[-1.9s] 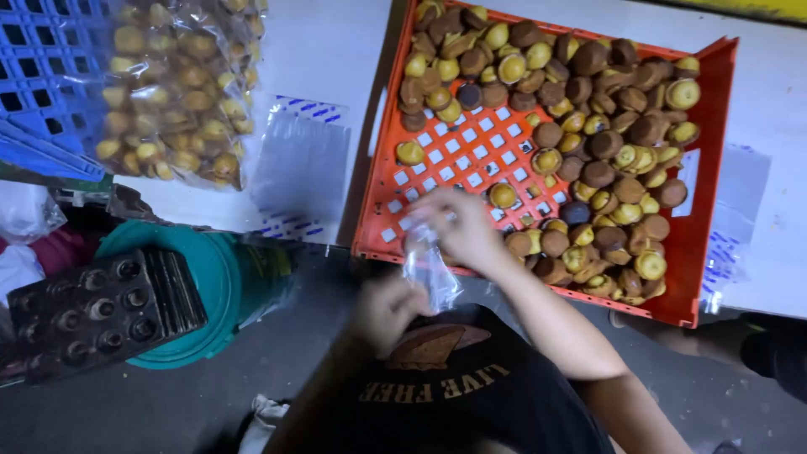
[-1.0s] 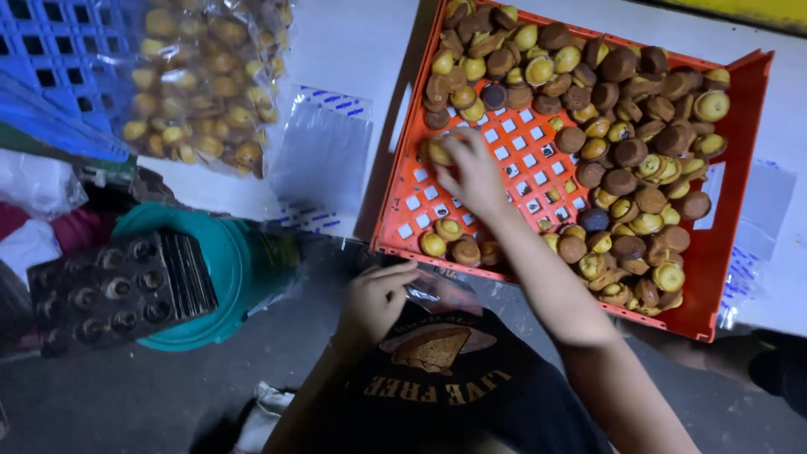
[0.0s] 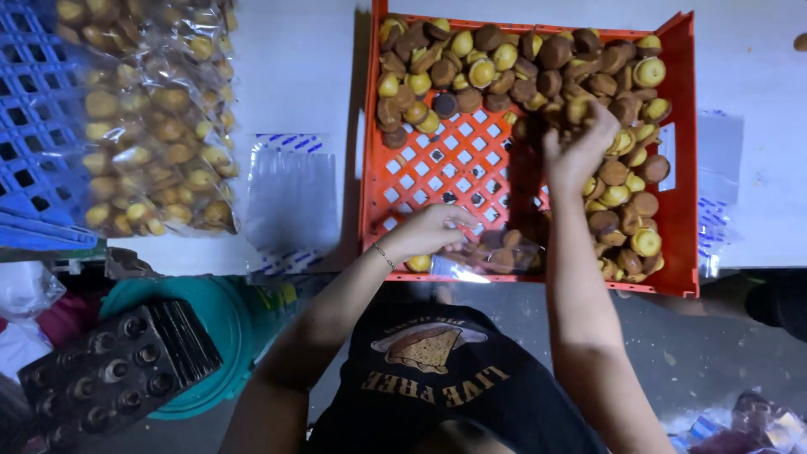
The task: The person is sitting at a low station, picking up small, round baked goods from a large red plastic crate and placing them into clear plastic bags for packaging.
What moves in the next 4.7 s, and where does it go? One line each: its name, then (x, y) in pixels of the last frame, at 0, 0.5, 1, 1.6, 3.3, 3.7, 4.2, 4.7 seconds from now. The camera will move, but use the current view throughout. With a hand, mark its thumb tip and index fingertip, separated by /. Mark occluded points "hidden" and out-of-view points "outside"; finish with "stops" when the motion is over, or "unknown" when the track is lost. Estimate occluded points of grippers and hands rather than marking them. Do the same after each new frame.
clear plastic bag: (477, 256) (492, 256) (506, 213) (516, 182) hidden hidden hidden hidden
clear plastic bag: hidden hidden hidden hidden hidden hidden (444, 207) (492, 258)
handful of round pastries: (575, 116) (515, 136) (511, 201) (507, 188) hidden hidden hidden hidden
left hand: (457, 238)/(475, 222) (465, 224)/(477, 203) (488, 213)/(510, 186) (491, 194)/(510, 151) unknown
right hand: (554, 132)/(591, 102) (517, 157)/(533, 103) (506, 223)/(494, 207) (529, 156)/(527, 156) (515, 233)/(509, 231) (482, 225)/(477, 219) (472, 242)/(471, 225) (581, 245)/(583, 242)

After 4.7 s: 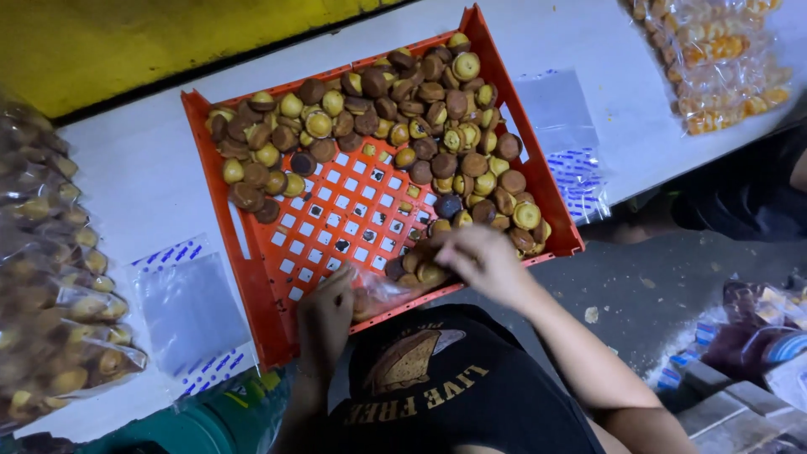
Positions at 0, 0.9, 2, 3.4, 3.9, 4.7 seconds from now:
clear plastic bag: (381, 290) (355, 308) hidden (326, 237) (261, 233) hidden
left hand: (352, 291)/(359, 276) (303, 313)/(327, 301) (380, 257)/(395, 228) (332, 243)/(340, 196) (254, 254)/(241, 241) (200, 320)/(197, 313)
right hand: (447, 249)/(448, 244) (464, 171)/(480, 138) (362, 257)/(356, 240) (339, 238)/(332, 228) (296, 225)/(285, 219) (338, 252)/(340, 251)

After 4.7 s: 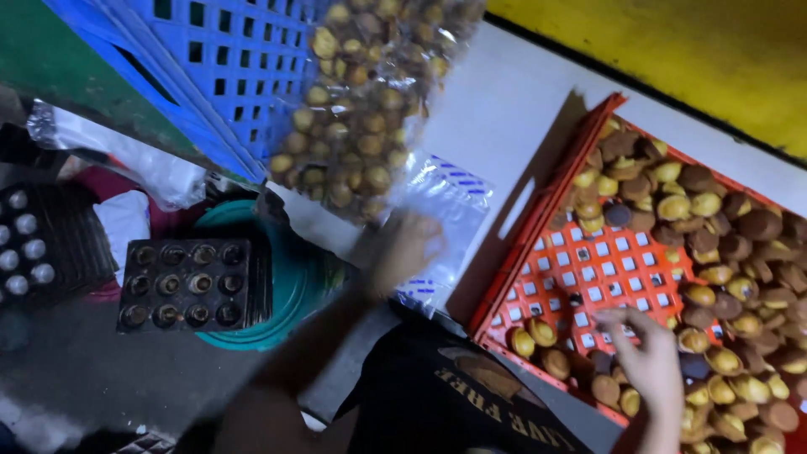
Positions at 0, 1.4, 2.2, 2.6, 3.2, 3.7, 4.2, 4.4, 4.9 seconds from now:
clear plastic bag: hidden (579, 380) (555, 367) (578, 338) (614, 337) (646, 341) (633, 339) (641, 357) (609, 334)
handful of round pastries: hidden hidden (757, 181) (713, 162) (670, 258) (634, 341) hidden hidden hidden
left hand: (427, 239)/(429, 231) (537, 370)/(560, 362) (503, 349)/(533, 341) (551, 306)/(577, 298) (621, 327)/(653, 317) (618, 343)/(657, 321) (627, 344)/(657, 317) (621, 352)/(660, 329) (614, 328)/(662, 300)
right hand: (604, 321)/(596, 317) (681, 301)/(707, 281) (739, 189)/(782, 168) (688, 179)/(739, 139) (633, 339)/(639, 321) (688, 347)/(698, 340) (640, 345)/(647, 337) (653, 346)/(653, 343) (603, 324)/(616, 313)

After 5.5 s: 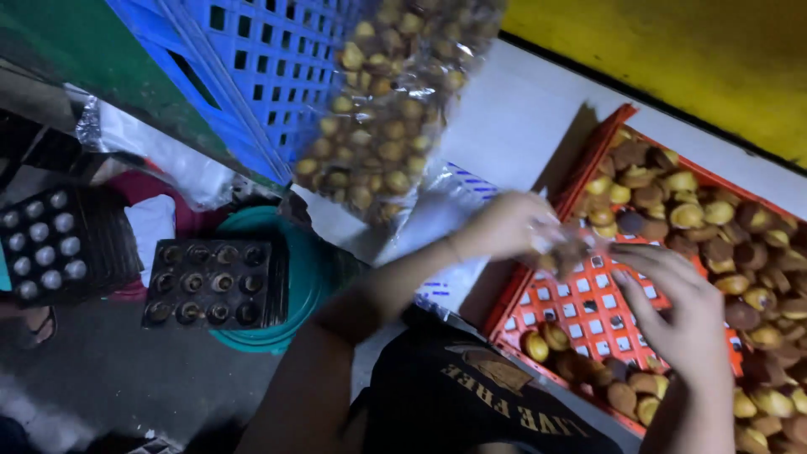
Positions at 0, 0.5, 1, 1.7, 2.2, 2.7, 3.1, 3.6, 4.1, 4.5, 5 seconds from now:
clear plastic bag: (564, 250) (361, 89) stops
clear plastic bag: hidden hidden hidden (595, 356) (550, 359) (543, 350) (581, 337) (605, 322) (647, 324) (627, 309) (663, 315)
handful of round pastries: hidden hidden hidden hidden (712, 170) (647, 158) (643, 181) (644, 245) (645, 324) hidden hidden
left hand: (550, 239)/(547, 234) (348, 85)/(355, 83) (456, 277)/(449, 266) (554, 372)/(564, 378) (492, 351)/(512, 344) (497, 317)/(521, 326) (545, 308)/(568, 307) (627, 328)/(651, 299) (620, 334)/(667, 305) (638, 336)/(675, 297) (644, 316)/(692, 278)
right hand: (623, 275)/(611, 261) (603, 300)/(594, 289) (604, 315)/(595, 302) (604, 325)/(596, 324) (696, 177)/(720, 166) (634, 185)/(649, 141) (642, 201)/(643, 181) (591, 320)/(600, 300) (789, 261)/(788, 245) (637, 317)/(648, 309) outside

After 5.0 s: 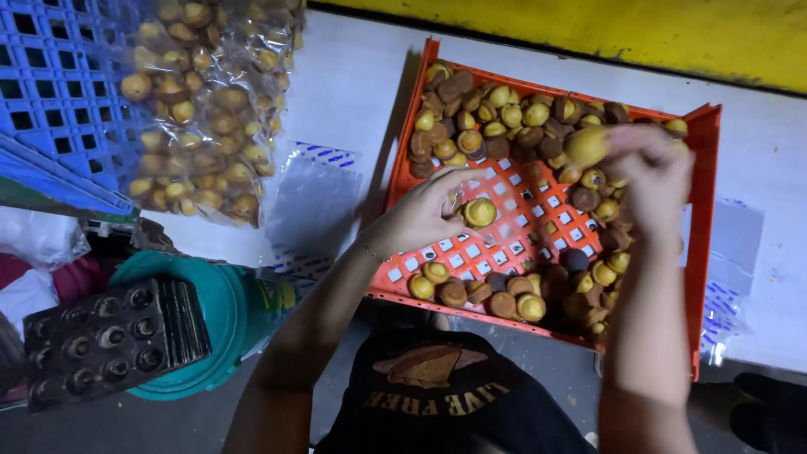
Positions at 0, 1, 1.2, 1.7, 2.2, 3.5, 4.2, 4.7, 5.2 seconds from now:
clear plastic bag: (479, 217) (146, 91) (166, 100) (154, 115) (154, 115) (154, 115) (154, 115) (154, 115) hidden
clear plastic bag: hidden hidden hidden hidden (440, 287) (320, 265) (326, 241) (330, 233) (446, 239)
handful of round pastries: hidden hidden hidden hidden hidden (468, 126) (485, 145) (455, 129) (476, 170)
left hand: (460, 223)/(487, 175) (132, 102)/(145, 121) (143, 113)/(141, 105) (338, 233)/(337, 235) (429, 301)/(425, 309) (287, 249)/(305, 242) (281, 226)/(305, 222) (266, 239)/(287, 236) (416, 249)/(435, 232)
right hand: (615, 160)/(604, 144) (447, 205)/(446, 196) (459, 215)/(456, 213) (418, 243)/(427, 225) (408, 224)/(405, 226) (460, 135)/(469, 116) (478, 158)/(491, 139) (447, 133)/(456, 122) (458, 191)/(485, 147)

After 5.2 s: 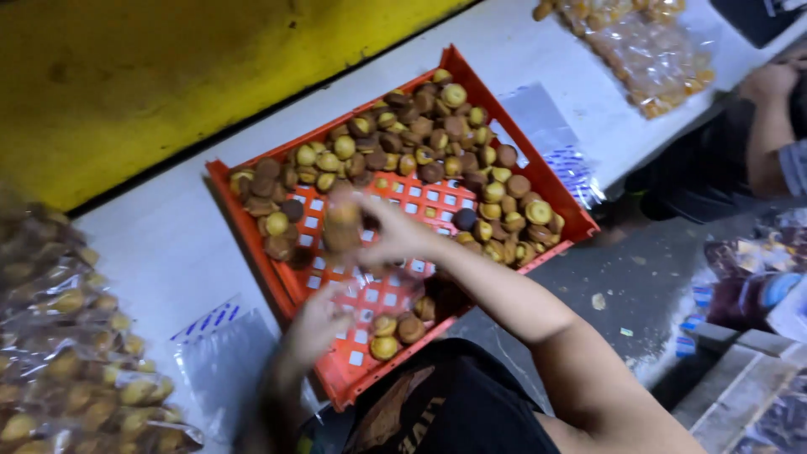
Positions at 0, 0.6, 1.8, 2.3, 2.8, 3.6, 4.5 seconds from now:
clear plastic bag: (372, 288) (395, 342) (417, 426) outside outside outside outside
handful of round pastries: (342, 224) (394, 343) (415, 431) hidden hidden hidden hidden
left hand: (357, 317)/(359, 290) (388, 361)/(391, 306) outside/(391, 413) outside outside outside outside
right hand: (344, 251)/(332, 204) (407, 352)/(387, 330) (412, 296)/(395, 282) (399, 375)/(375, 377) outside outside (397, 280)/(388, 273)

